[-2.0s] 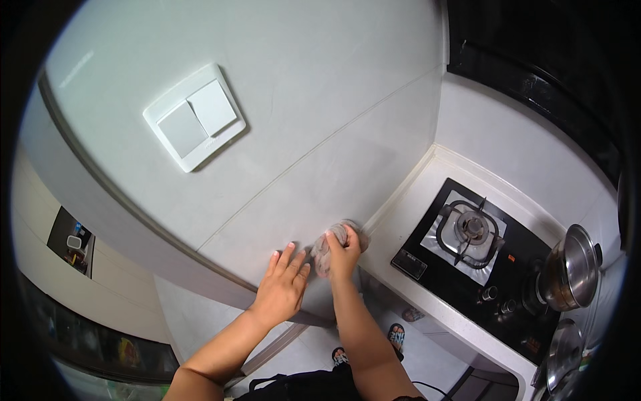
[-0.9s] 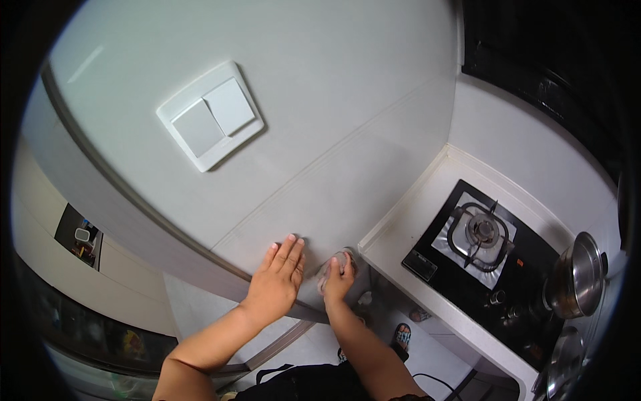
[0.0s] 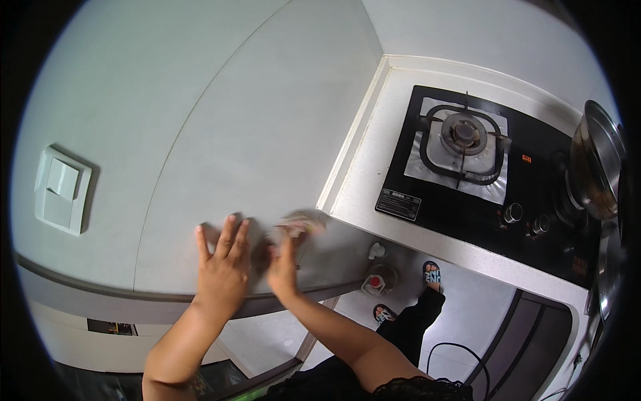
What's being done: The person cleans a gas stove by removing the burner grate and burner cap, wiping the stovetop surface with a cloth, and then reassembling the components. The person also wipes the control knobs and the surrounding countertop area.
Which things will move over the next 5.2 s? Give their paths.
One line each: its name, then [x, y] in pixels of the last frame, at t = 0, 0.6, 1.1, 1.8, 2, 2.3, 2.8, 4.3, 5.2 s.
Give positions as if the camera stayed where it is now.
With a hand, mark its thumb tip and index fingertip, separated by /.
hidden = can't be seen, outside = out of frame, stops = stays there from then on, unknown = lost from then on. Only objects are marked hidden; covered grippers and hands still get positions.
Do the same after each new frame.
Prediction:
pinkish gray cloth: [296, 231] [342, 187] [363, 226] [368, 114] [396, 83] [398, 90] [366, 154] [432, 197] [492, 206]
left hand: [243, 260]/[244, 238] [278, 233]/[276, 213] [318, 232]/[312, 211] [342, 221]/[341, 198] [345, 216]/[345, 192] [356, 192]/[355, 168] [346, 211]/[345, 188] [336, 225]/[340, 198] [468, 177]/[459, 172]
right hand: [268, 246]/[282, 226] [320, 207]/[335, 183] [365, 242]/[366, 224] [380, 122]/[382, 116] [402, 82]/[403, 73] [395, 104]/[395, 86] [361, 182]/[361, 158] [432, 234]/[429, 211] [490, 244]/[487, 223]

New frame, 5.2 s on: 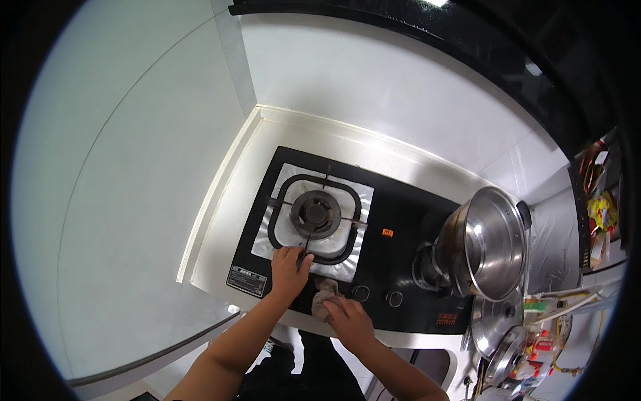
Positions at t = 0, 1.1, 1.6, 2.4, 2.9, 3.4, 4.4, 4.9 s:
pinkish gray cloth: [325, 299] [383, 219] [389, 226] stops
black square burner grate: [314, 220] [272, 197] [281, 204] [270, 206] [263, 204] [271, 201] stops
left hand: [311, 257]/[303, 251] [247, 230]/[246, 232] [254, 239]/[252, 241] [242, 241]/[242, 243] [233, 243]/[235, 248] [241, 241]/[241, 244] [251, 245]/[250, 248] [250, 244]/[249, 247]
right hand: [332, 318]/[327, 302] [379, 228]/[386, 216] [356, 232]/[368, 226] [305, 234]/[332, 195] [300, 234]/[328, 191] [303, 238]/[327, 191] [300, 235]/[315, 189] [302, 237]/[315, 191]

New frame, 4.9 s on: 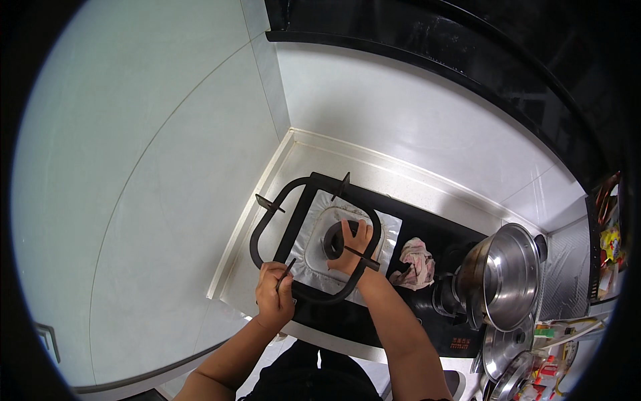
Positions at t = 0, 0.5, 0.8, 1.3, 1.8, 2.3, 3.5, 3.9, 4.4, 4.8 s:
pinkish gray cloth: [415, 265] [415, 265] [415, 265] [415, 265] [415, 265] [415, 265] [412, 268] [416, 286] [416, 309] outside
black square burner grate: [316, 240] [319, 236] [306, 231] [292, 229] [308, 226] [313, 221] [307, 238] [307, 251] [318, 263] [357, 324]
round metal burner cap: [343, 240] [334, 233] [282, 247] [275, 251] [379, 234] [413, 217] [415, 236] stops
left hand: [288, 274]/[287, 276] [287, 272]/[286, 274] [269, 269]/[270, 272] [256, 263]/[258, 267] [272, 255]/[272, 258] [287, 239]/[287, 243] [273, 258]/[273, 262] [270, 269]/[270, 272] [277, 281]/[276, 280] [302, 340]/[303, 338]
right hand: [333, 263]/[347, 220] [322, 257]/[334, 212] [271, 266]/[281, 229] [264, 258]/[271, 233] [351, 252]/[378, 215] [393, 230]/[422, 203] [399, 280]/[409, 257] [409, 272]/[409, 267] [408, 288]/[410, 277] [424, 368]/[427, 352]

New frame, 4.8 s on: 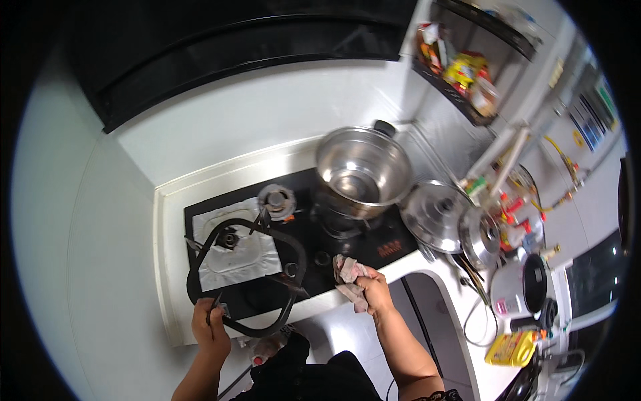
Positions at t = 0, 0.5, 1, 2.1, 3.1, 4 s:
pinkish gray cloth: [353, 280] [482, 380] outside outside [410, 328] [358, 243]
black square burner grate: [246, 276] [439, 362] outside [503, 372] hidden hidden
left hand: [214, 309]/[219, 310] [389, 372]/[387, 370] outside/[455, 399] [484, 382]/[483, 380] [297, 320]/[289, 308] [271, 213]/[270, 220]
right hand: [357, 284]/[347, 270] [460, 377]/[459, 366] outside outside [396, 313]/[389, 300] [362, 265]/[358, 251]

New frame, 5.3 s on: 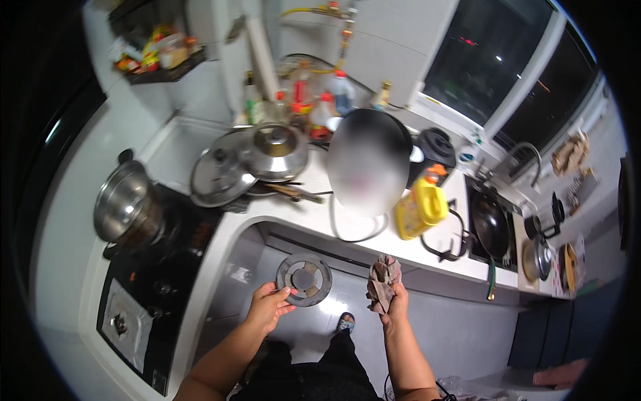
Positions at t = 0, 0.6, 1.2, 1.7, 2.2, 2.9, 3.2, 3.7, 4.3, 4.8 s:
pinkish gray cloth: [383, 282] [442, 281] [420, 268] [345, 258] [162, 296] [154, 277] [157, 279] [165, 295] [165, 300] [163, 304]
round metal burner cap: [303, 279] [350, 225] [351, 216] stops
left hand: [288, 288]/[289, 287] [336, 235]/[334, 237] [341, 222]/[331, 227] [240, 282]/[234, 280] [146, 358]/[145, 362] [151, 349]/[146, 361] [149, 351]/[148, 359] [145, 354]/[142, 353] stops
right hand: [387, 287]/[382, 266] [446, 284]/[440, 271] [426, 268]/[416, 252] [347, 259]/[337, 248] [167, 296]/[159, 284] [150, 274]/[155, 269] [152, 275]/[152, 265] [148, 296]/[153, 284] [154, 298]/[155, 286] [150, 301]/[151, 291]

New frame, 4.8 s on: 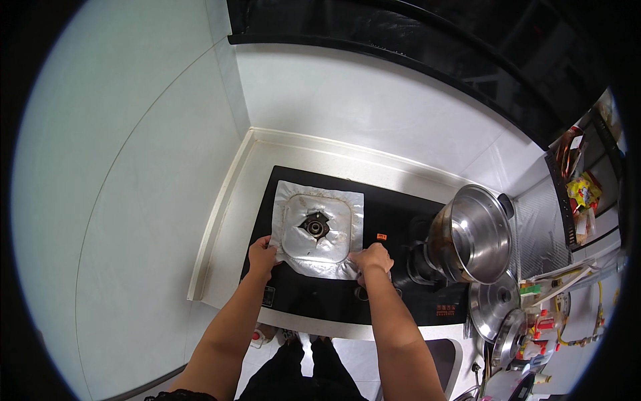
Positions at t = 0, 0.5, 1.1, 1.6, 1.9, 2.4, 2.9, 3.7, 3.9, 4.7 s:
pinkish gray cloth: [359, 276] [357, 273] [382, 276] [383, 365] outside outside outside outside outside outside
square foil burner liner: [317, 230] [320, 228] [326, 220] [359, 307] [397, 377] outside outside outside outside outside
left hand: [276, 247]/[276, 237] [278, 246]/[279, 237] [273, 239]/[274, 226] [296, 303]/[303, 291] [339, 359]/[350, 351] outside outside outside outside outside
right hand: [356, 258]/[367, 254] [356, 256]/[363, 252] [370, 252]/[376, 251] [383, 345]/[386, 348] outside outside outside outside outside outside

